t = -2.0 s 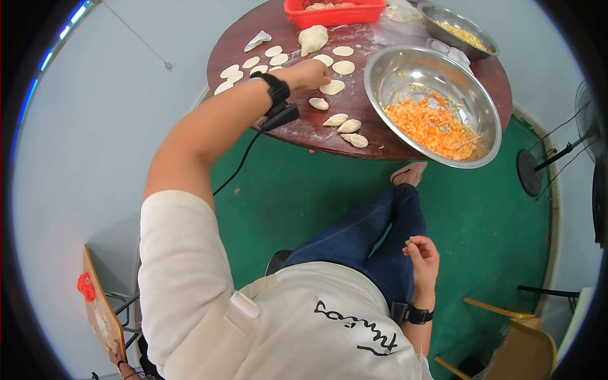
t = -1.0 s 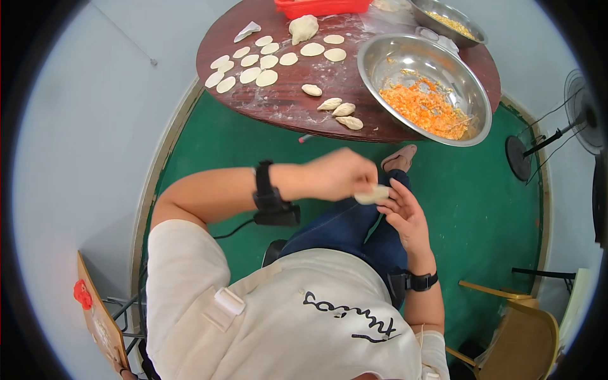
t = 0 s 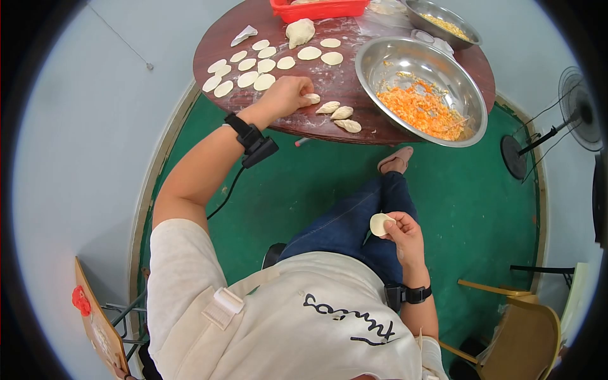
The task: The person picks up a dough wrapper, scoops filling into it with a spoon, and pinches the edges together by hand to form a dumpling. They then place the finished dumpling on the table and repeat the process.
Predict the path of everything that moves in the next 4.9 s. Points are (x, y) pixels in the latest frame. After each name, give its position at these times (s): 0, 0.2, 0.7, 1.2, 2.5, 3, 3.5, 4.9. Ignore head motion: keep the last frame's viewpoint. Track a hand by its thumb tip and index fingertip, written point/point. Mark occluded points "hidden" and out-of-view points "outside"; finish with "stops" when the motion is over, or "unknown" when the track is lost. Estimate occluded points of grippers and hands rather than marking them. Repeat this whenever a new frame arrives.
round dough wrapper: (382, 224) (383, 224) (404, 202) (411, 140) (401, 90) (419, 94) (424, 94) (440, 95)
small spoon: (459, 126) (459, 126) (459, 126) (459, 121) (438, 119) (447, 98) (448, 95) (461, 109)
left hand: (310, 102)/(307, 94) (308, 100)/(306, 88) (404, 200)/(410, 199) (409, 132)/(419, 134) (396, 75)/(406, 80) (416, 73)/(425, 79) (418, 77)/(428, 83) (433, 93)/(439, 86)
right hand: (388, 220)/(385, 216) (390, 220)/(387, 215) (412, 195)/(410, 189) (468, 124)/(462, 121) (451, 119)/(446, 119) (470, 109)/(463, 99) (470, 121)/(464, 101) (464, 120)/(467, 101)

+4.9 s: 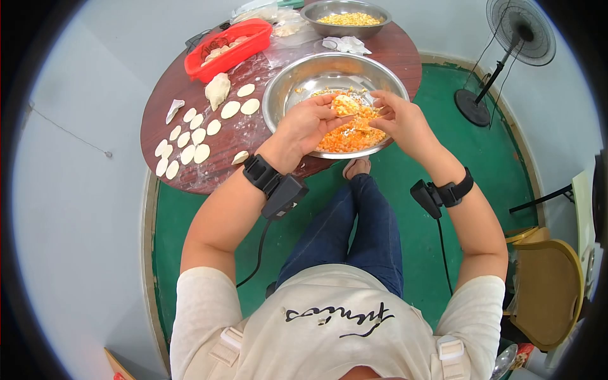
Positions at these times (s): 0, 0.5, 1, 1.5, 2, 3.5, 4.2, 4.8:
round dough wrapper: (344, 106) (351, 109) (346, 115) (343, 119) (344, 118) (365, 207) (355, 217) (355, 212)
small spoon: (371, 109) hidden hidden hidden hidden (372, 137) stops
left hand: (335, 110)/(341, 97) (341, 107)/(346, 106) (340, 104)/(344, 111) (344, 107)/(343, 112) (345, 106)/(345, 110) (360, 213)/(368, 203) (350, 222)/(357, 213) (347, 213)/(353, 205)
right hand: (377, 120)/(373, 99) (357, 118)/(357, 98) (355, 118)/(354, 106) (355, 117)/(353, 108) (357, 116)/(354, 109) (371, 207)/(370, 199) (364, 213)/(361, 210) (364, 209)/(360, 200)

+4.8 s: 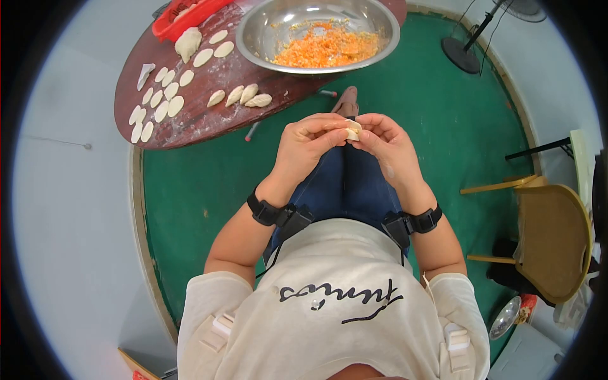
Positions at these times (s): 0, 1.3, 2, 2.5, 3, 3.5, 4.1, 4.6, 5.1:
round dough wrapper: (352, 131) (323, 17) (320, 21) (323, 23) stops
left hand: (343, 132)/(349, 122) (312, 14)/(315, 13) (312, 19)/(314, 17) (314, 21)/(316, 20) (315, 20)/(319, 16) (318, 24)/(324, 22) (318, 25)/(323, 26) (318, 24)/(322, 27) (322, 27)/(322, 23)
right hand: (362, 127)/(356, 118) (331, 23)/(334, 21) (323, 25)/(326, 22) (327, 25)/(327, 25) (329, 24)/(331, 24) (328, 25)/(331, 26) (330, 25)/(334, 22) stops

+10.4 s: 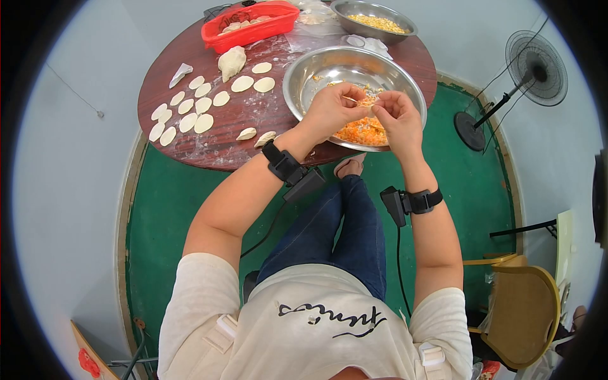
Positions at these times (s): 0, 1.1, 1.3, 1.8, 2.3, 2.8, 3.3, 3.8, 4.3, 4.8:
left hand: (369, 110)/(363, 101) (361, 110)/(362, 106) (362, 110)/(362, 106) (364, 111)/(363, 105) (362, 110)/(361, 104) (364, 110)/(361, 100) (363, 113)/(365, 101) (356, 106)/(361, 101) (360, 104)/(362, 99) (361, 108)/(363, 105)

